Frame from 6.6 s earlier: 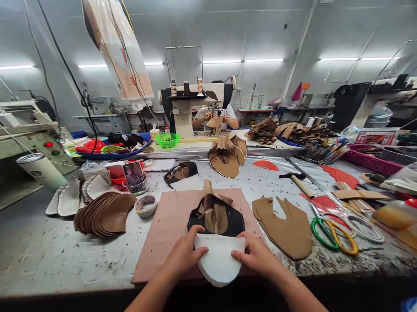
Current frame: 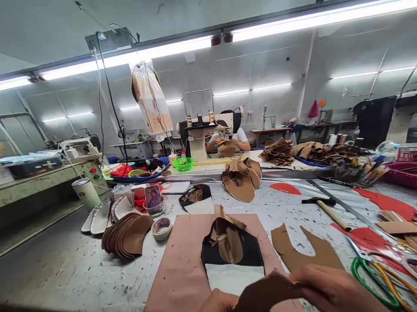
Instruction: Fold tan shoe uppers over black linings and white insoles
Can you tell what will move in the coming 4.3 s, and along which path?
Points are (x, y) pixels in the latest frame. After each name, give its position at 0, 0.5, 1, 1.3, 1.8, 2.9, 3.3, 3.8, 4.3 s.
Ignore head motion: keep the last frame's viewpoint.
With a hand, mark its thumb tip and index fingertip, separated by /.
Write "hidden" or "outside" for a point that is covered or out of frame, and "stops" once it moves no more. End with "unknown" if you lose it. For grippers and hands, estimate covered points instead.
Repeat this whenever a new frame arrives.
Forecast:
tan U-shaped shoe upper piece: (270, 290) (248, 282) (233, 274) (230, 244) (238, 271) (232, 260) (228, 256) (222, 260) (219, 254)

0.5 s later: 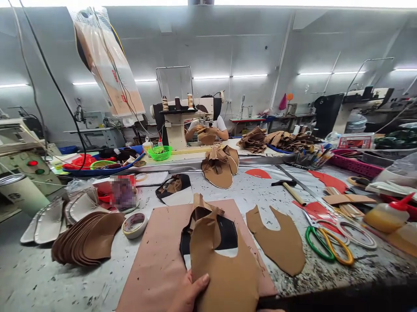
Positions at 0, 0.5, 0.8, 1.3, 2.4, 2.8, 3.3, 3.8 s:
tan U-shaped shoe upper piece: (225, 273) (210, 267) (208, 238) (215, 261) (210, 251) (205, 247) (200, 252) (197, 247)
left hand: (208, 276)/(212, 268) (191, 280)/(195, 257) (193, 237)/(191, 223) (199, 271)/(201, 255) outside/(237, 273) (249, 291)/(240, 248) (239, 278)/(236, 244) (232, 252)/(228, 230)

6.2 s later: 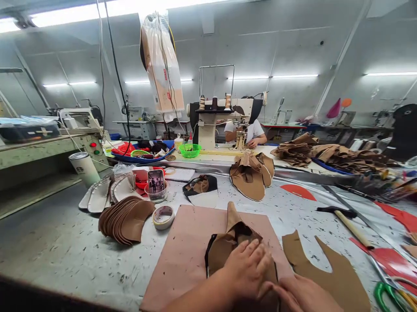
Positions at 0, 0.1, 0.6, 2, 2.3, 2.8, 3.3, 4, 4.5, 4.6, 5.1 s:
tan U-shaped shoe upper piece: (225, 253) (228, 252) (253, 291) (242, 284) (243, 279) (244, 271) (245, 272) (240, 270) (240, 270) (241, 271) (241, 274)
black and white shoe lining with tan straps: (238, 232) (238, 232) (238, 228) (240, 257) (239, 252) (237, 247) (235, 249) (236, 243) (237, 244) stops
left hand: (274, 286)/(270, 254) (266, 296)/(265, 267) outside/(244, 274) (225, 273)/(221, 252) (227, 270)/(222, 248) (229, 263)/(225, 246) (230, 261)/(226, 243) (229, 249)/(226, 233) (217, 228)/(219, 223) (218, 227)/(220, 230) (220, 229)/(220, 235)

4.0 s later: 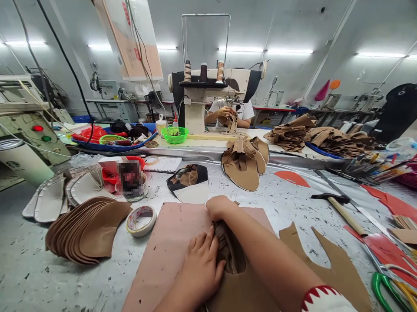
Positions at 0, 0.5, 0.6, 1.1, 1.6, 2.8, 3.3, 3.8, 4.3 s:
tan U-shaped shoe upper piece: (236, 286) (236, 288) (237, 289) (239, 295) (233, 293) (234, 290) (234, 291) (235, 288) (222, 290)
black and white shoe lining with tan straps: (229, 247) (233, 253) (236, 253) (237, 257) (235, 225) (236, 218) (235, 218) (236, 218) (229, 223)
left hand: (222, 261)/(218, 238) (207, 236)/(209, 227) (209, 236)/(211, 236) (211, 237)/(212, 244) (214, 236)/(209, 243) (218, 242)/(209, 229) (220, 244)/(212, 231) (215, 243)/(212, 226) (205, 236)/(208, 234)
right hand: (217, 219)/(212, 215) (226, 219)/(218, 219) (230, 219)/(221, 219) (220, 225)/(217, 226) (220, 244)/(219, 236) (224, 243)/(222, 235) (223, 239)/(224, 232) (232, 231)/(230, 229) (221, 265)/(212, 263)

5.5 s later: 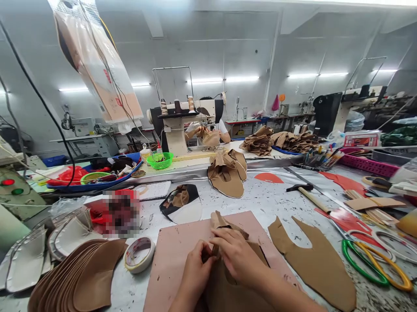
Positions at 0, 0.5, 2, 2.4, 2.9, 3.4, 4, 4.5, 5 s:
tan U-shaped shoe upper piece: (231, 290) (242, 281) (239, 281) (239, 284) (239, 283) (239, 282) (240, 247) (225, 180) (225, 180)
black and white shoe lining with tan straps: (223, 225) (239, 262) (235, 260) (233, 261) (233, 260) (232, 257) (233, 226) (225, 161) (225, 161)
black and white shoe lining with tan straps: (182, 203) (182, 203) (182, 203) (182, 203) (182, 203) (182, 203) (182, 203) (182, 206) (195, 201)
left hand: (213, 257)/(209, 257) (210, 260)/(209, 255) (216, 250)/(208, 249) (215, 249)/(208, 249) (215, 249)/(208, 249) (214, 247)/(207, 248) (206, 238)/(205, 240) unknown
right hand: (225, 253)/(210, 247) (223, 254)/(218, 253) (219, 244)/(215, 244) (218, 246)/(216, 245) (218, 246)/(215, 244) (211, 227)/(208, 233) (233, 204)/(228, 202) (199, 190)/(201, 186) (209, 193)/(208, 185)

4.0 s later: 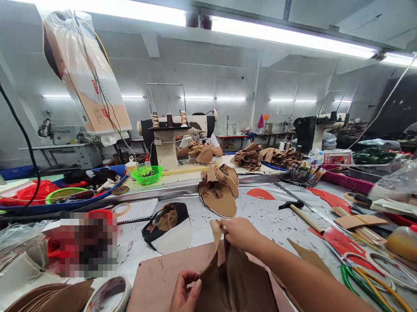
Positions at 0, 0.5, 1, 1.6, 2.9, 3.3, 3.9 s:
tan U-shaped shoe upper piece: (238, 286) (218, 200) stops
black and white shoe lining with tan straps: (228, 256) (219, 178) stops
black and white shoe lining with tan straps: (167, 225) (167, 230) (180, 226) (226, 291) hidden (235, 311) (235, 311)
right hand: (228, 229)/(222, 227) (190, 211)/(192, 206) (202, 215)/(200, 205) outside/(237, 294) unknown

